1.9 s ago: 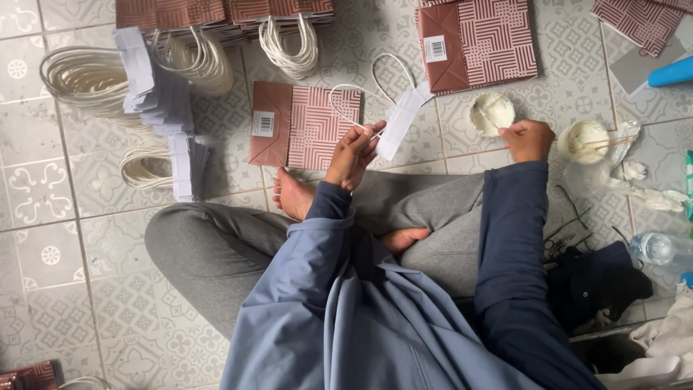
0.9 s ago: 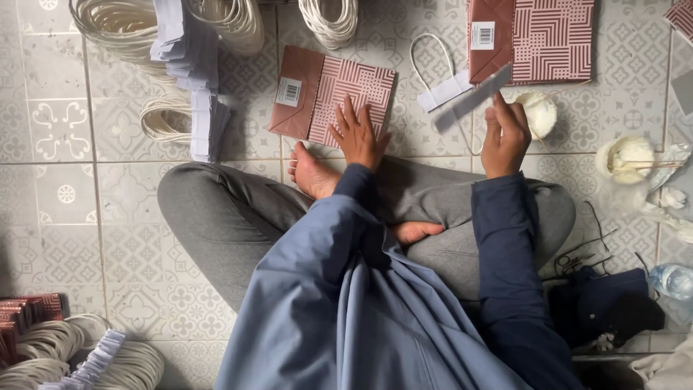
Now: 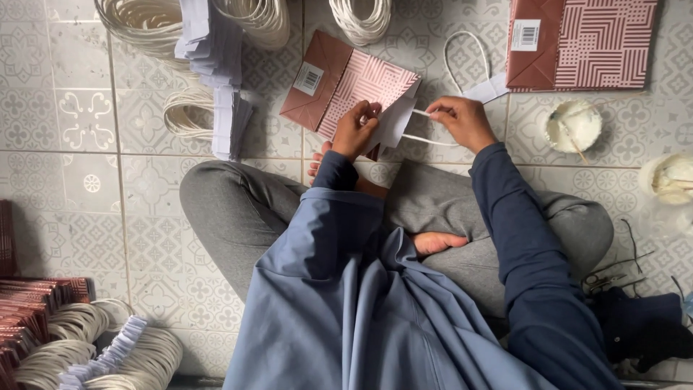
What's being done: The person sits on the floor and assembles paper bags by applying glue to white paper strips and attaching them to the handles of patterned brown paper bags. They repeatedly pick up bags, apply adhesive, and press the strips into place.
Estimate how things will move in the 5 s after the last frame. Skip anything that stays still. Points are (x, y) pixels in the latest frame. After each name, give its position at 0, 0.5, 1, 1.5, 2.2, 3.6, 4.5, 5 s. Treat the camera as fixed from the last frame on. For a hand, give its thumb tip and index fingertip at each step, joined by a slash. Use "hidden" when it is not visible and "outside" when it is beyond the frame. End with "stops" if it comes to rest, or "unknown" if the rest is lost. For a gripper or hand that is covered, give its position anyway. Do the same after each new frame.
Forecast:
patterned brown paper bag: (349, 92) (352, 95) (353, 97) (352, 97) (353, 99) (353, 91) (345, 98) (353, 106)
white cord handle with paper strip: (417, 125) (411, 136) (411, 139) (411, 139) (411, 139) (423, 138) (425, 148) (433, 150)
left hand: (377, 122)/(377, 119) (382, 129)/(384, 124) (383, 132)/(387, 122) (384, 133)/(384, 131) (384, 135)/(385, 132) (414, 111)/(414, 84) (402, 104)/(391, 76) (343, 146)/(310, 135)
right hand: (431, 114)/(428, 109) (420, 120)/(415, 121) (425, 122)/(415, 123) (427, 123)/(415, 124) (429, 124)/(415, 125) (423, 124)/(418, 124) (419, 85)/(414, 83) (377, 171)/(373, 169)

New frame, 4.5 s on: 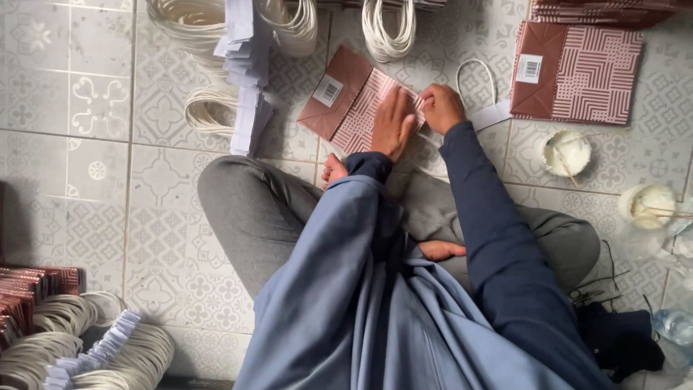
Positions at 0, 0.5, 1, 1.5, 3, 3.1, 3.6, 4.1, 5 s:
white cord handle with paper strip: (482, 99) (482, 99) (475, 108) (511, 104) (415, 136) (416, 136) (417, 136) (417, 137) (427, 147)
left hand: (414, 115)/(405, 88) (357, 148)/(325, 137) (425, 141)/(422, 114) (406, 166)/(410, 144) (399, 149)/(403, 145) (400, 148)/(402, 144) (400, 148)/(401, 144) (399, 149)/(401, 145) (403, 154)/(407, 147)
right hand: (427, 100)/(422, 97) (387, 175)/(384, 172) (487, 77)/(484, 88) (514, 125)/(531, 115) (431, 139)/(425, 137) stops

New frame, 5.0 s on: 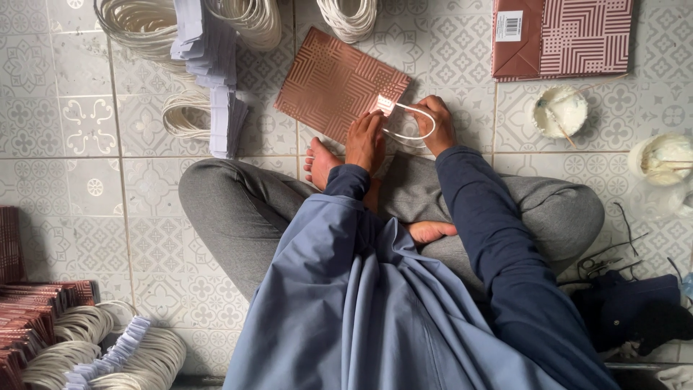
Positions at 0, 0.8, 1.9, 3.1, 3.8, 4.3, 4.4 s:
patterned brown paper bag: (341, 88) (339, 88) (338, 87) (339, 95) outside outside outside
white cord handle with paper strip: (404, 132) hidden (411, 127) (412, 147) hidden hidden hidden
white cord handle with paper strip: (408, 120) (414, 126) (416, 122) (413, 138) outside (353, 3) (350, 2)
left hand: (382, 131)/(386, 123) (423, 83)/(422, 57) (427, 79)/(424, 48) (348, 126)/(326, 121) outside outside outside
right hand: (409, 110)/(405, 110) (421, 113)/(414, 106) (415, 112)/(423, 110) (384, 91)/(385, 76) outside outside outside

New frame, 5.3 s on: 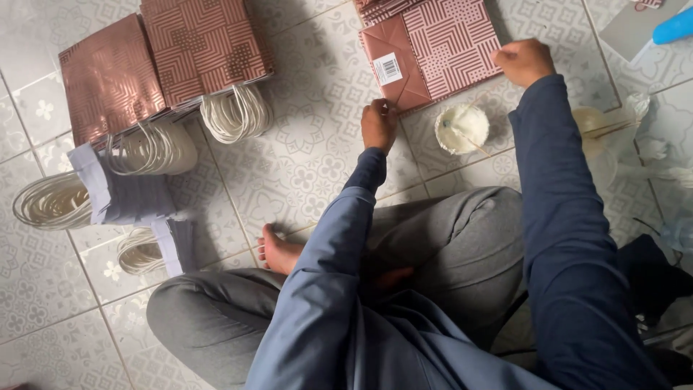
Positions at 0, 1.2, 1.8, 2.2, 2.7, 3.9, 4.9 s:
patterned brown paper bag: (433, 52) (346, 127) (294, 170) (287, 176) stops
white cord handle with paper strip: hidden hidden hidden hidden hidden (349, 209) (361, 195)
thin glue applicator stick: (468, 139) (468, 139) (468, 139) (468, 139) (468, 139) (468, 139) (467, 122)
left hand: (391, 110)/(388, 103) (306, 173)/(303, 166) (261, 195)/(245, 183) (164, 258)/(149, 257) (184, 245)/(168, 252) (350, 192)/(346, 194) (355, 192)/(358, 190)
right hand: (493, 57)/(501, 44) (412, 134)/(404, 115) (340, 207)/(332, 187) (263, 234)/(248, 225) (183, 235)/(176, 218) (394, 183)/(395, 156) (470, 121)/(465, 117)

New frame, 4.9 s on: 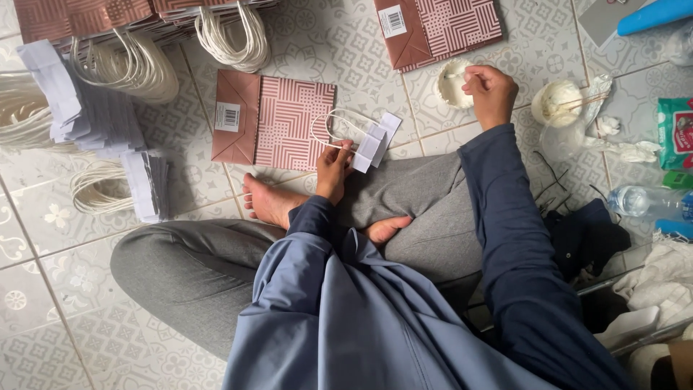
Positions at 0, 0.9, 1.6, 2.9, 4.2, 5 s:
white cord handle with paper strip: (353, 136) (339, 129) (341, 128) (338, 131) (347, 70) (344, 59)
thin glue applicator stick: (466, 78) (403, 116) (368, 157) (379, 125) (465, 76) (442, 89)
left hand: (348, 143)/(350, 142) (332, 136)/(341, 131) (332, 137)/(341, 131) (331, 138)/(339, 133) (344, 70)/(346, 77) (364, 161)/(367, 145)
right hand: (470, 76)/(465, 71) (414, 115)/(413, 110) (369, 154)/(363, 153) (387, 126)/(380, 124) (480, 77)/(476, 69) (464, 82)/(461, 78)

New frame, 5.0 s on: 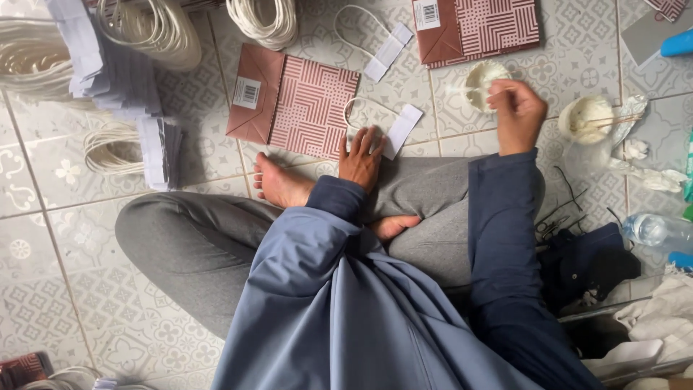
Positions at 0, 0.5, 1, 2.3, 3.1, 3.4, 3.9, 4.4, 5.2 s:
thin glue applicator stick: (471, 90) (424, 107) (423, 107) (412, 132) (413, 132) (416, 133) (412, 140) (415, 135) (427, 116)
left hand: (379, 155)/(384, 139) (380, 154)/(384, 133) (382, 148)/(382, 135) (378, 139)/(382, 131) (376, 132)/(372, 129) stops
right hand: (496, 85)/(493, 80) (423, 103)/(418, 100) (423, 102)/(418, 100) (422, 128)/(418, 123) (426, 130)/(418, 117) (430, 126)/(427, 124) (422, 133)/(422, 137) (431, 128)/(431, 133) (440, 122)/(439, 119)

